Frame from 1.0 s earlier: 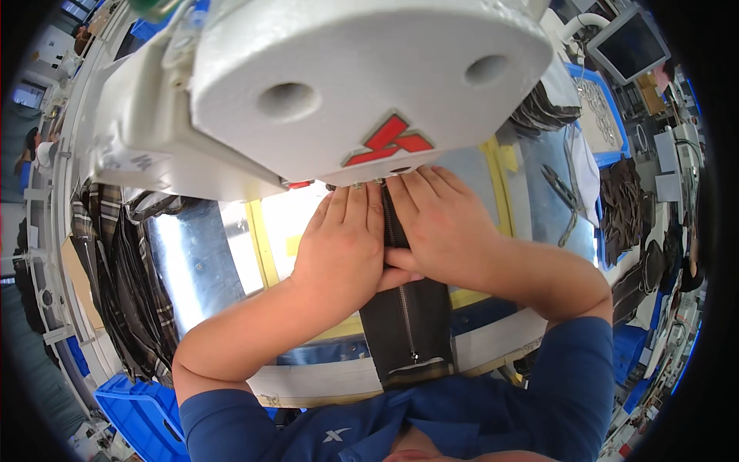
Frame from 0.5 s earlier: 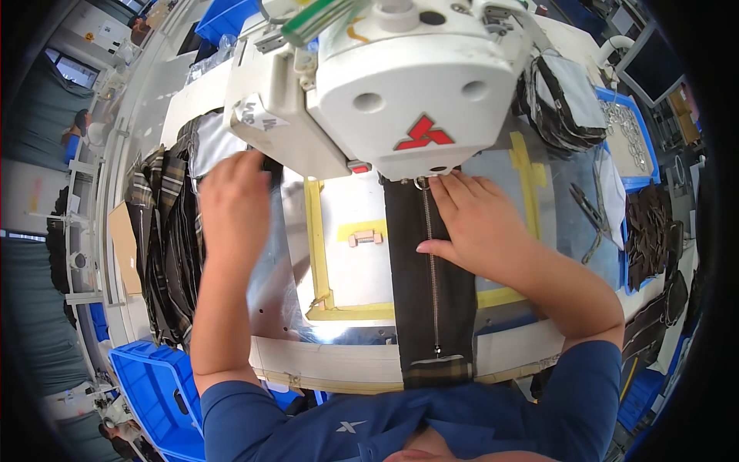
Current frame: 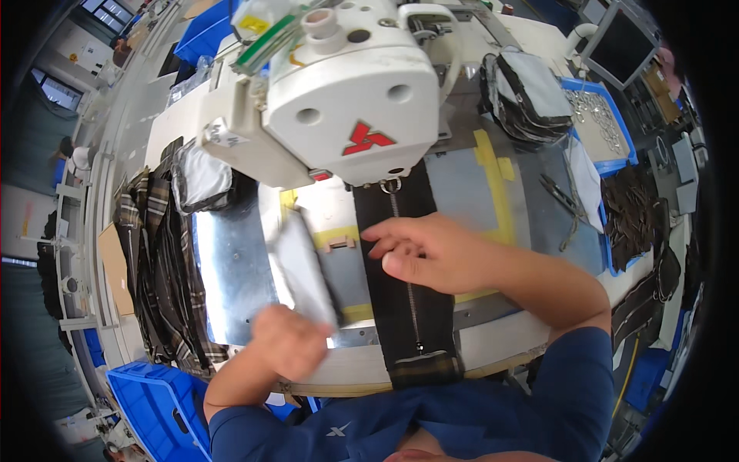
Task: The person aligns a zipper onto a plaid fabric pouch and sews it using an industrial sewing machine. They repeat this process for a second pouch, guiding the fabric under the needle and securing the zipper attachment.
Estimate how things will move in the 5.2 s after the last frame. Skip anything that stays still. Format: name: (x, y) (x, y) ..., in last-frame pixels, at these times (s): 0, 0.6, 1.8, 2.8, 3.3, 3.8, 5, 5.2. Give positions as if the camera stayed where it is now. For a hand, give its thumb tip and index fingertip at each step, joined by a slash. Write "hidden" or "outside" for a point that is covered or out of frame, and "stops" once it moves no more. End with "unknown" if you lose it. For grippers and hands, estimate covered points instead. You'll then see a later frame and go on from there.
pouch piece with pale lining: (303, 268) (403, 257) (402, 264) (403, 268) (391, 229) (391, 224) (399, 222) (399, 223)
left hand: (317, 323)/(322, 322) (380, 233)/(376, 213) (383, 237)/(383, 227) (382, 236)/(379, 231) (361, 187)/(354, 180) (354, 192)/(350, 177) stops
right hand: (377, 264)/(372, 238) (414, 228)/(411, 209) (406, 235)/(402, 225) (408, 227)/(409, 223) (402, 178)/(408, 177) (406, 174)/(411, 175) (411, 166)/(415, 165) (412, 167)/(417, 166)

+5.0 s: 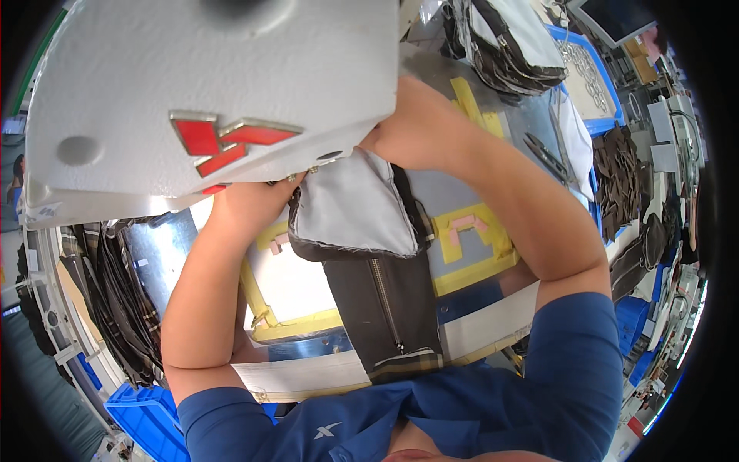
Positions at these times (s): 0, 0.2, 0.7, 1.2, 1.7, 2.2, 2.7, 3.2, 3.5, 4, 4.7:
pouch piece with pale lining: (353, 206) (354, 206) (359, 203) (361, 204) (361, 203) (360, 196) (343, 197) stops
left hand: (296, 171)/(292, 152) (297, 173)/(291, 152) (300, 176)/(294, 154) (296, 176)/(289, 156) (315, 237)/(297, 214) (368, 270)/(358, 216) (339, 277)/(333, 231) (338, 270)/(346, 226) (341, 272)/(347, 228) (341, 275)/(348, 228) (348, 278)/(355, 223)
right hand: (362, 130)/(368, 127) (363, 130)/(370, 128) (363, 132)/(370, 128) (367, 132)/(374, 131) (370, 133)/(376, 131) (372, 136)/(371, 133) (361, 147)/(345, 131) (357, 145)/(343, 127) (354, 146)/(339, 126) (353, 144)/(337, 123) (365, 138)/(348, 121)

